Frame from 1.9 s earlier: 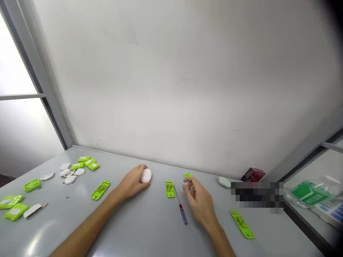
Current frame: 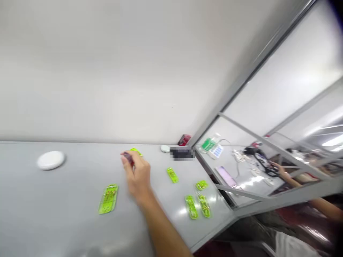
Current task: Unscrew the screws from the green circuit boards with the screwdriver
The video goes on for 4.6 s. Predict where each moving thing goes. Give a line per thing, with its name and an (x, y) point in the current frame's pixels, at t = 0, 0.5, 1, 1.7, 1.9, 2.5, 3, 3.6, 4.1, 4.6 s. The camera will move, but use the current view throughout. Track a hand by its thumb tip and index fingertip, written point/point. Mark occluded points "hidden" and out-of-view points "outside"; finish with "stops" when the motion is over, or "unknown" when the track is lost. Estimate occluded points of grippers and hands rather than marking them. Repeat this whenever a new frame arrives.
screwdriver with red and purple handle: (128, 158) (127, 158) (126, 158) (107, 171) (106, 171) (107, 171) (102, 172) (103, 171) (101, 172) (98, 173)
green circuit board: (109, 199) (109, 199) (109, 199) (100, 200) stops

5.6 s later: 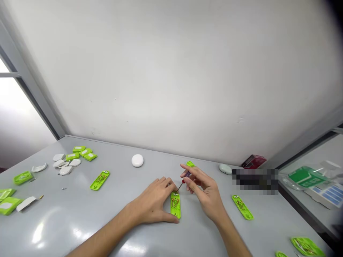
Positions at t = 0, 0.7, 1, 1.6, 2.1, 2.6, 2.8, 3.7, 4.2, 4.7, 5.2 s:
right hand: (186, 177)/(180, 166) (183, 180)/(181, 171) (185, 178)/(183, 168) (185, 178)/(183, 166) (186, 175)/(189, 166) (187, 175)/(188, 168) (187, 176)/(187, 168) (187, 176)/(188, 165) (187, 176)/(185, 164) (185, 176)/(188, 162) (189, 174)/(189, 165)

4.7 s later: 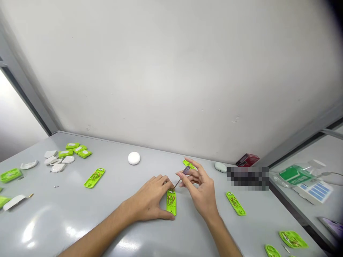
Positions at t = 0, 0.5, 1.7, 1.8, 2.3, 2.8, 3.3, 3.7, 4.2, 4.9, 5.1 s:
left hand: (175, 221)/(172, 194) (174, 220)/(173, 194) (174, 220)/(176, 194) (174, 221)/(177, 193) stops
right hand: (181, 174)/(184, 160) (185, 171)/(186, 163) (187, 167)/(187, 162) stops

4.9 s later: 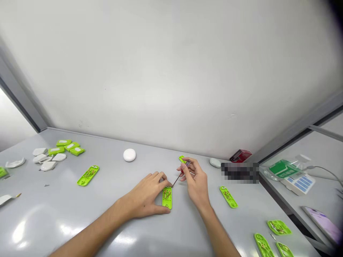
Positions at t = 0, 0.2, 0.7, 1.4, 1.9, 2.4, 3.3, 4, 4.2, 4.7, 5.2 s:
right hand: (182, 163)/(182, 160) (182, 162)/(182, 159) (185, 161)/(185, 158) (184, 162)/(185, 160) (185, 161)/(186, 159) (186, 161)/(187, 159) (180, 174)/(179, 173) (178, 173)/(177, 176) (179, 176)/(178, 178) (178, 174)/(177, 175) (185, 162)/(185, 160)

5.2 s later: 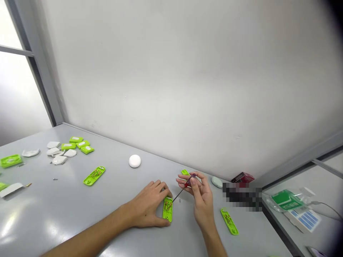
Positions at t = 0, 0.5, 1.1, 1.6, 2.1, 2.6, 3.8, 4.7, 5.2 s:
screwdriver with red and purple handle: (185, 186) (181, 187) (180, 191) (181, 191) (182, 192) (183, 188) (185, 194) (187, 192) (187, 195)
right hand: (192, 177)/(190, 174) (187, 181)/(184, 175) (182, 188)/(179, 179) (184, 187)/(182, 172) (184, 184)/(182, 175) (186, 185)/(184, 173) (185, 183)/(182, 176) (191, 181)/(181, 178) (190, 183)/(180, 182)

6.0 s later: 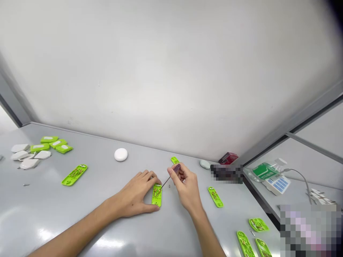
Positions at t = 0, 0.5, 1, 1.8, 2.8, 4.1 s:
screwdriver with red and purple handle: (171, 176) (173, 177) (174, 177) (174, 177) (169, 187) (168, 187)
right hand: (169, 168)/(172, 176) (176, 168)/(171, 169) (177, 168)/(173, 171) (178, 168)/(176, 176) (163, 189)/(160, 190) (165, 189)/(162, 191)

